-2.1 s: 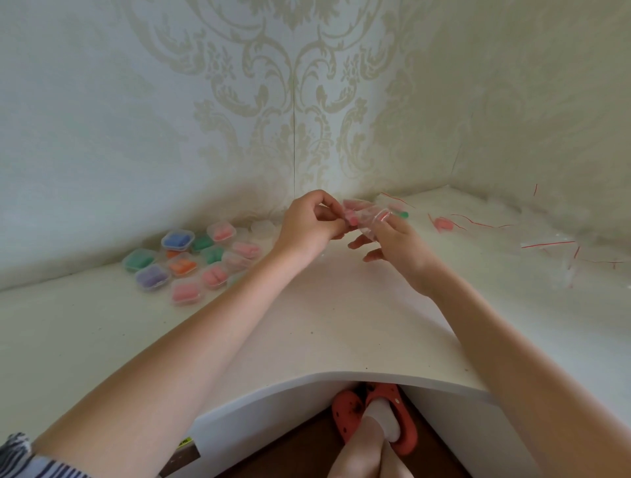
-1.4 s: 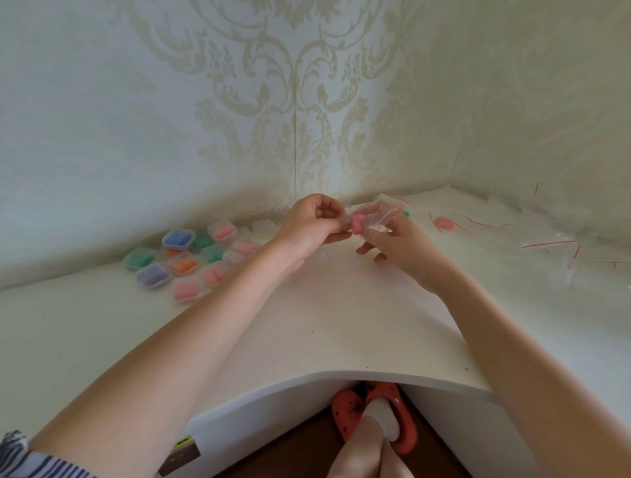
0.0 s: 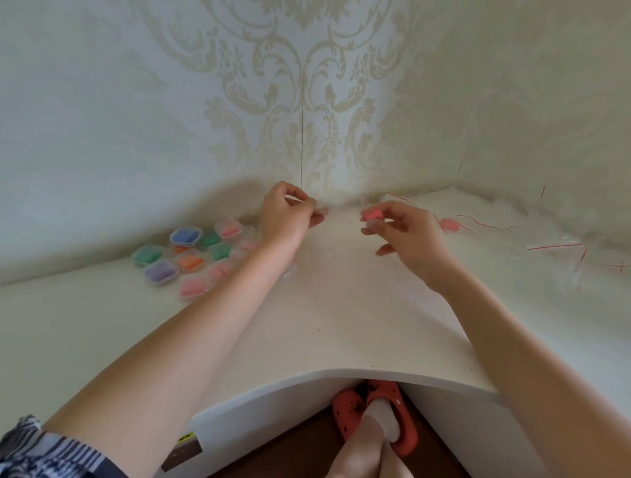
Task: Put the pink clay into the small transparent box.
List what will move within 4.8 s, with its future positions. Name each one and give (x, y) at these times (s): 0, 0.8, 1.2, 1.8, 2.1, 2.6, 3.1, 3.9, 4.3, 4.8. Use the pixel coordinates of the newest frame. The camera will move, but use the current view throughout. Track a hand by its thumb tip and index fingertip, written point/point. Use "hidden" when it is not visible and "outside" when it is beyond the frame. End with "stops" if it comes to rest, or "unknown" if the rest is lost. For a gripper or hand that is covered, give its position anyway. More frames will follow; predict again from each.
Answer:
pink clay pieces: (372, 215) (407, 227) (411, 225) (407, 229) (405, 230) (402, 233) hidden hidden hidden (397, 221)
clear zip bag with red stripe: (330, 211) (361, 220) (370, 233) (538, 231) (546, 233) (561, 239) stops
small transparent box: hidden hidden hidden (332, 250) (332, 244) (360, 238) (364, 238) (351, 218) (331, 214) (351, 216)
left hand: (308, 206)/(305, 197) (339, 217)/(346, 201) (344, 212)/(342, 209) (335, 258)/(351, 246) (340, 257)/(350, 231) (371, 250)/(372, 211) (364, 253)/(368, 223) (365, 228)/(354, 206) (357, 231)/(341, 207) (368, 233)/(351, 206)
right hand: (368, 221)/(365, 222) (373, 221)/(374, 233) (373, 223)/(387, 227) (535, 234)/(549, 231) (534, 221)/(559, 222) (364, 229)/(378, 242) (361, 225)/(371, 247) (384, 226)/(360, 234) (402, 215)/(382, 201) (376, 221)/(382, 218)

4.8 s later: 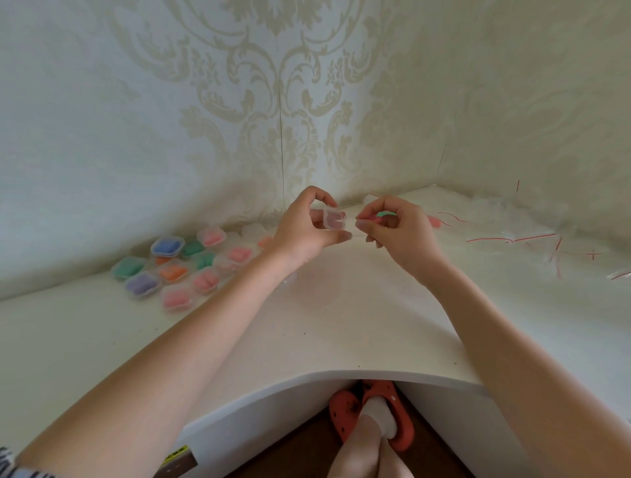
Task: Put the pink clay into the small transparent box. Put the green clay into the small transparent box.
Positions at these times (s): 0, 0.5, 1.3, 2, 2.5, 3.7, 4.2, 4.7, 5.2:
pink clay pieces: (379, 221) (355, 220) (357, 210) (347, 215) (347, 221) (238, 229) (228, 244) stops
small transparent box: (333, 219) (331, 214) (331, 218) (338, 213) (344, 219) (237, 227) (228, 244) stops
left hand: (351, 234)/(333, 209) (356, 220)/(332, 205) (351, 222)/(340, 211) (353, 225)/(355, 214) (302, 191)/(344, 217) (241, 224)/(252, 224) (252, 222)/(257, 221) (264, 225)/(286, 221) (235, 237)/(273, 218)
right hand: (358, 222)/(363, 219) (358, 220)/(354, 214) (357, 211)/(358, 202) (361, 205)/(350, 197) (357, 226)/(346, 204) (364, 227)/(352, 217) (368, 229)/(354, 226) stops

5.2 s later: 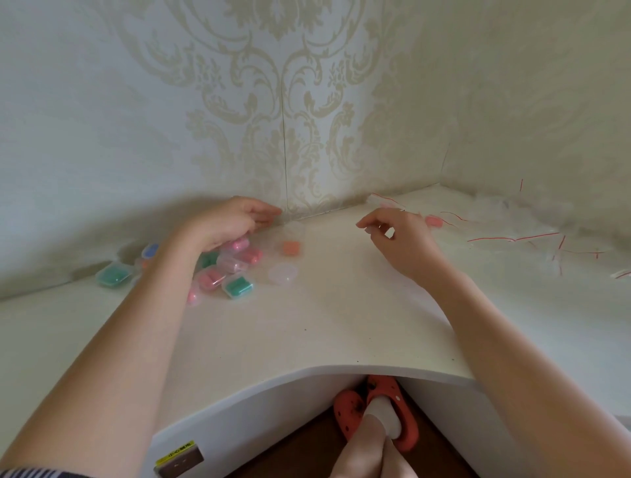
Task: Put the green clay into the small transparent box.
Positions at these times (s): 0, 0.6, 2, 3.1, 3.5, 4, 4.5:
green clay pieces: (385, 214) (385, 214) (385, 214) (385, 214) (382, 200) (309, 203) (350, 233)
clear zip bag with red stripe: hidden (391, 214) (391, 214) (391, 214) (396, 201) (332, 212) (357, 215)
small transparent box: hidden (279, 221) (309, 239) (299, 235) (311, 230) hidden hidden
empty transparent box: (282, 273) (286, 277) (324, 239) (329, 241) (329, 241) hidden hidden
small box of orange clay: (291, 247) (296, 246) hidden hidden hidden hidden (263, 257)
left hand: (239, 236)/(276, 217) (276, 220)/(286, 217) (301, 242)/(314, 218) (294, 231)/(307, 227) (310, 225)/(322, 221) (318, 206)/(323, 203) (361, 208)/(357, 211)
right hand: (374, 227)/(359, 226) (294, 284)/(285, 262) (316, 247)/(332, 216) (395, 226)/(409, 224) (416, 197)/(415, 202) (350, 212)/(343, 221) (349, 221)/(360, 227)

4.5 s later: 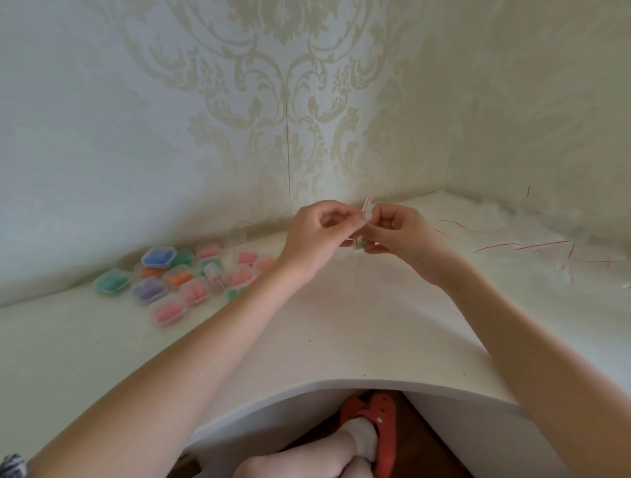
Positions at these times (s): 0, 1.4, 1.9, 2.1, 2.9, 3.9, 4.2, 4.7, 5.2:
green clay pieces: (359, 242) hidden (354, 247) (348, 250) (335, 208) (348, 219) (346, 219) (341, 222) (348, 228)
clear zip bag with red stripe: (363, 223) (347, 220) (355, 235) (350, 235) (356, 219) (363, 220) (359, 224) (364, 223) (354, 227)
left hand: (366, 215)/(363, 218) (341, 212)/(344, 241) (340, 218)/(337, 230) (341, 210)/(332, 227) (332, 209)/(335, 212) (339, 223)/(339, 226) (342, 230)/(334, 225) (326, 228)/(336, 213) (334, 224)/(332, 226)
right hand: (354, 228)/(365, 234) (351, 218)/(354, 236) (369, 213)/(369, 221) (366, 218)/(364, 218) (371, 232)/(336, 193) (349, 224)/(360, 229) (345, 228)/(345, 220) (349, 223)/(356, 226) (344, 234)/(342, 221)

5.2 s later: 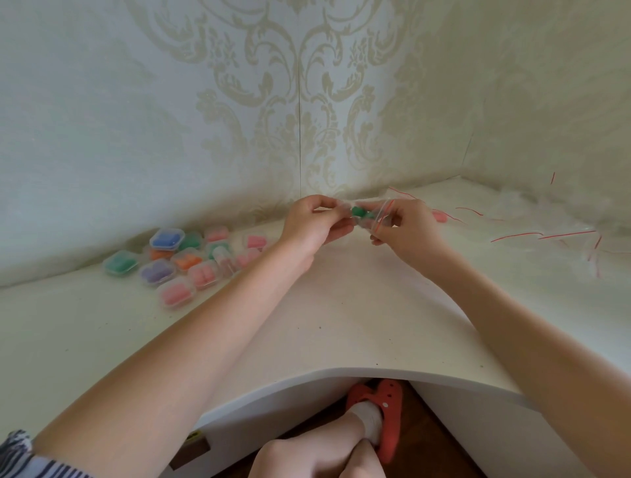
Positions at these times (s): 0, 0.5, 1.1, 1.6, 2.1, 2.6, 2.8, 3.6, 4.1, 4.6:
clear zip bag with red stripe: (369, 211) (367, 207) (346, 170) (364, 197) (536, 199) (536, 205) stops
small transparent box: hidden hidden hidden hidden (341, 227) (346, 234) (353, 225) (365, 205) (360, 215) (355, 220)
left hand: (347, 208)/(344, 211) (337, 207)/(344, 209) (332, 204)/(351, 203) (353, 201)/(351, 210) (349, 229)/(330, 212) (357, 240)/(341, 221) (364, 235)/(355, 203) (363, 204)/(373, 212) (356, 210)/(367, 219) (361, 208)/(356, 221)
right hand: (357, 219)/(355, 206) (362, 218)/(367, 212) (359, 215)/(349, 204) (375, 200)/(366, 187) (518, 231)/(518, 212) (530, 210)/(525, 191) (421, 191)/(425, 187) (376, 209)/(370, 205) (371, 211)/(359, 214) (357, 227)/(349, 194)

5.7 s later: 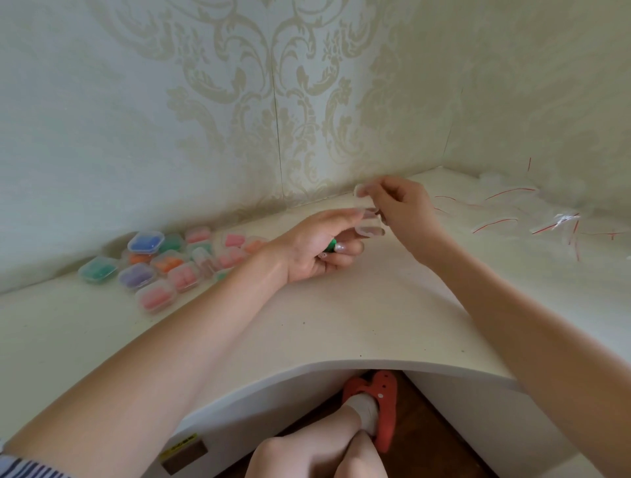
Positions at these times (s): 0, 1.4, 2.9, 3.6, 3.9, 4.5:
green clay pieces: (331, 245) (330, 218) (343, 217) (340, 220) (340, 226) (257, 212)
small transparent box: (367, 217) (334, 197) (343, 212) (340, 216) (340, 224) (257, 211)
left hand: (358, 214)/(374, 221) (328, 195)/(339, 204) (341, 212)/(365, 209) (331, 207)/(363, 211) (344, 209)/(359, 213) (259, 198)/(259, 203)
right hand: (370, 184)/(359, 196) (340, 204)/(340, 208) (342, 200)/(354, 211) (363, 174)/(341, 190) (343, 207)/(335, 194) (375, 195)/(367, 189)

